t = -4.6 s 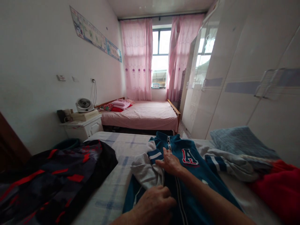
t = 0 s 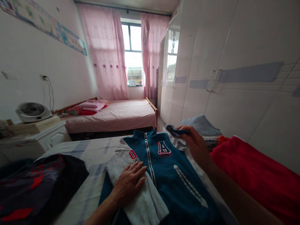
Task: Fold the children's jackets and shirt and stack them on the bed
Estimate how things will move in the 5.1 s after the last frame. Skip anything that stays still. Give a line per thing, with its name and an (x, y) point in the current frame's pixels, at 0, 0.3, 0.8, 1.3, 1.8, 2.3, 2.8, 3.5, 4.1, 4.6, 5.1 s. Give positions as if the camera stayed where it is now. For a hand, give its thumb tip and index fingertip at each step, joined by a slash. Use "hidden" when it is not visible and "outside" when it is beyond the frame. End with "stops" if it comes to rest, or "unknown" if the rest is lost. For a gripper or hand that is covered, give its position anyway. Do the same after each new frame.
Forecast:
teal varsity jacket with gray sleeves: (153, 173) (153, 173) (152, 174) (154, 175) (152, 179) (152, 179) (149, 168) (158, 214) (159, 211) (159, 203) (158, 200)
left hand: (145, 178)/(148, 167) (139, 172)/(144, 170) (142, 198)/(146, 177) (138, 202)/(141, 182) (140, 206)/(144, 185) (128, 154)/(130, 147) (127, 138)/(126, 139) outside (131, 179)/(131, 169) (129, 180)/(129, 169) (129, 180)/(128, 169)
right hand: (185, 136)/(181, 133) (167, 192)/(157, 195) (176, 154)/(171, 150) (187, 156)/(180, 154) (174, 157)/(169, 149) (172, 145)/(170, 139) (164, 136)/(165, 136) (217, 202)/(208, 195) (184, 158)/(182, 153) (195, 157)/(192, 158) (180, 158)/(179, 160)

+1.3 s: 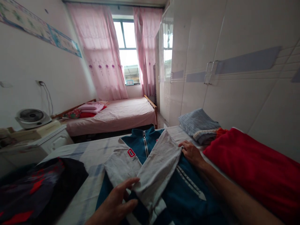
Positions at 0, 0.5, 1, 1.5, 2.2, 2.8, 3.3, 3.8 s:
teal varsity jacket with gray sleeves: (152, 172) (150, 176) (150, 176) (148, 165) (156, 210) (157, 207) (159, 198) (157, 196)
left hand: (136, 199)/(139, 180) (137, 203)/(141, 182) (125, 153)/(127, 146) (125, 137)/(125, 138) outside (129, 178)/(129, 168) stops
right hand: (185, 151)/(179, 150) (171, 153)/(166, 146) (170, 141)/(168, 135) (162, 133)/(163, 132) (215, 195)/(206, 188) (181, 153)/(179, 149) (193, 151)/(190, 152) (178, 153)/(177, 155)

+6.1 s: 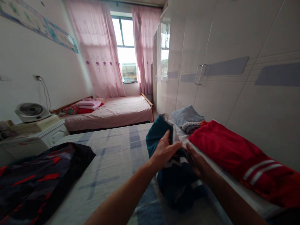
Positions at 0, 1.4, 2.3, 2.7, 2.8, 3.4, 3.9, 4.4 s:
teal varsity jacket with gray sleeves: (172, 166) (174, 166) (179, 166) (176, 168) (176, 166) (174, 164) (172, 164) (176, 166)
left hand: (181, 144)/(178, 136) (170, 187)/(174, 186) (170, 167)/(171, 164) (157, 152)/(158, 155) (151, 145)/(152, 144) (148, 144)/(150, 144) (145, 146)/(147, 146) (163, 153)/(163, 146)
right hand: (184, 144)/(173, 148) (149, 142)/(151, 139) (170, 136)/(170, 133) (167, 134)/(167, 134) (163, 134)/(162, 135) (161, 136)/(159, 138) (164, 134)/(163, 137) (175, 139)/(174, 135)

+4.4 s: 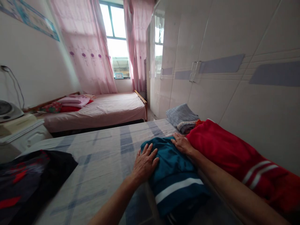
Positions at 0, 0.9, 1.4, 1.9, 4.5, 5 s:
teal varsity jacket with gray sleeves: (172, 170) (172, 174) (189, 167) (220, 155) stops
black and red patterned hooded jacket: (29, 186) (29, 186) (29, 186) (29, 186) (82, 130) (154, 174)
left hand: (159, 158)/(159, 148) (172, 213)/(171, 174) (164, 192)/(164, 168) (163, 187)/(164, 172) outside (83, 158)/(88, 156)
right hand: (171, 139)/(170, 135) (182, 168)/(175, 162) unknown

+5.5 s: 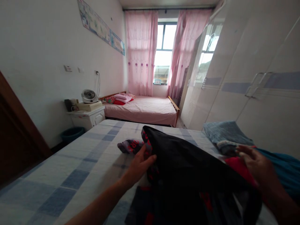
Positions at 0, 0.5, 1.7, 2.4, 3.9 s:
black and red patterned hooded jacket: (187, 178) (196, 175) (174, 180) (188, 157) (177, 179)
left hand: (157, 155)/(157, 146) (159, 166)/(165, 163) unknown
right hand: (237, 145)/(233, 141) (228, 150)/(227, 150) (221, 146)/(219, 140) (202, 132)/(198, 136) (231, 175)/(222, 171)

